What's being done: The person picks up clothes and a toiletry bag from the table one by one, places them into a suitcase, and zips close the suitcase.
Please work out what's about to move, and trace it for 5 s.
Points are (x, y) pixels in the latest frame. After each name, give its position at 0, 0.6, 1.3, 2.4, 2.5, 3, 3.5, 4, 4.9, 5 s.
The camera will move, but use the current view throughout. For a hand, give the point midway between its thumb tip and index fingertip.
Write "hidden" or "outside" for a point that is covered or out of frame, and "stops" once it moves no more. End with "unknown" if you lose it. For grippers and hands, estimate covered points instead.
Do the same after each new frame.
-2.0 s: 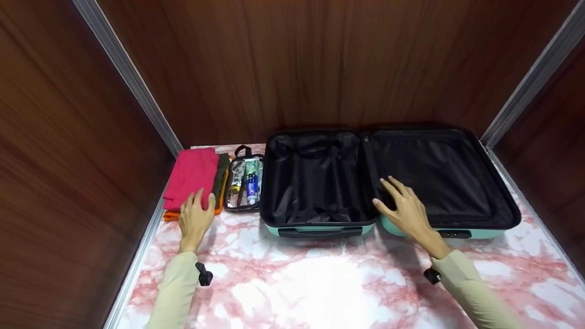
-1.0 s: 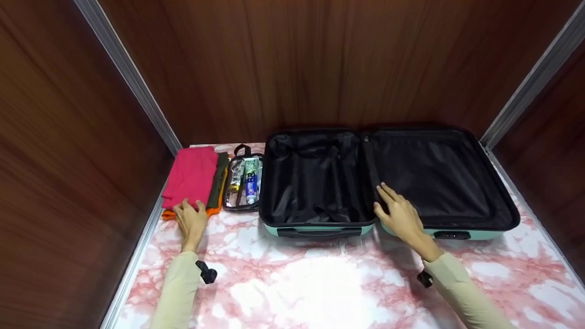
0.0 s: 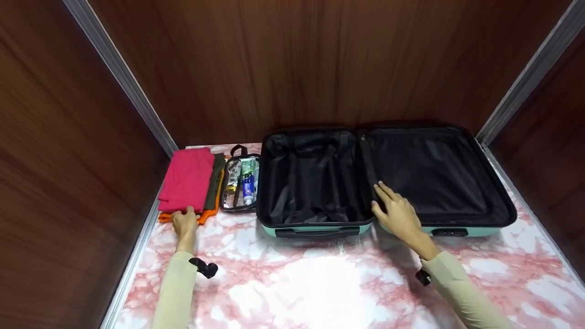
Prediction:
left hand: (189, 207) (192, 206) (193, 200) (191, 197) (191, 195) (195, 197) (192, 196) (187, 196) (186, 182) (187, 180)

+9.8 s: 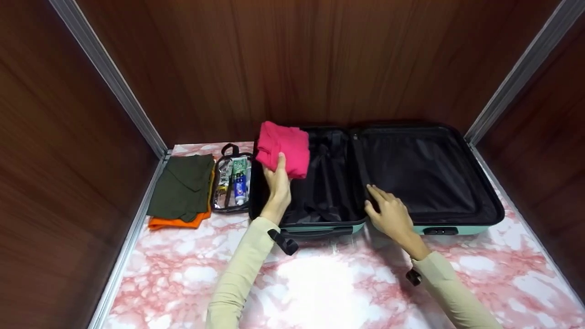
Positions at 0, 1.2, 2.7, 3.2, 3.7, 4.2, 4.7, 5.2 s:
folded pink garment: (283, 149) (297, 175) (299, 182) stops
left hand: (280, 148) (287, 177) (305, 193) (304, 191) (303, 191) (299, 185) (293, 178) (282, 174)

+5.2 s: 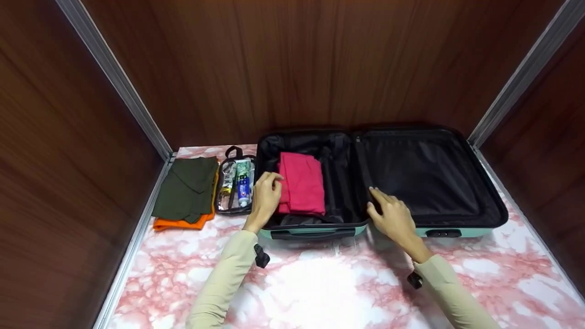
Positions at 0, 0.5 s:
left hand: (285, 177) (270, 175)

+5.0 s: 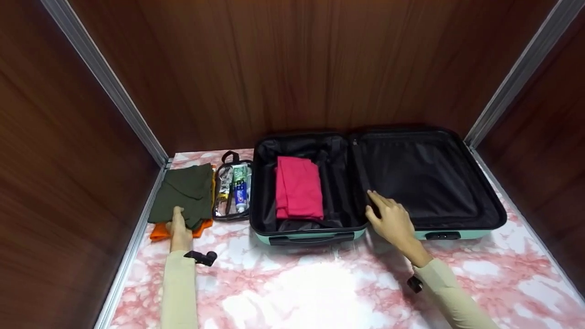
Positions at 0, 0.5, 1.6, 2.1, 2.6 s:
folded dark green garment: (183, 194) (183, 195) (178, 190) (171, 183) (176, 174)
left hand: (183, 210) (186, 209) (178, 201) (174, 181) (177, 170)

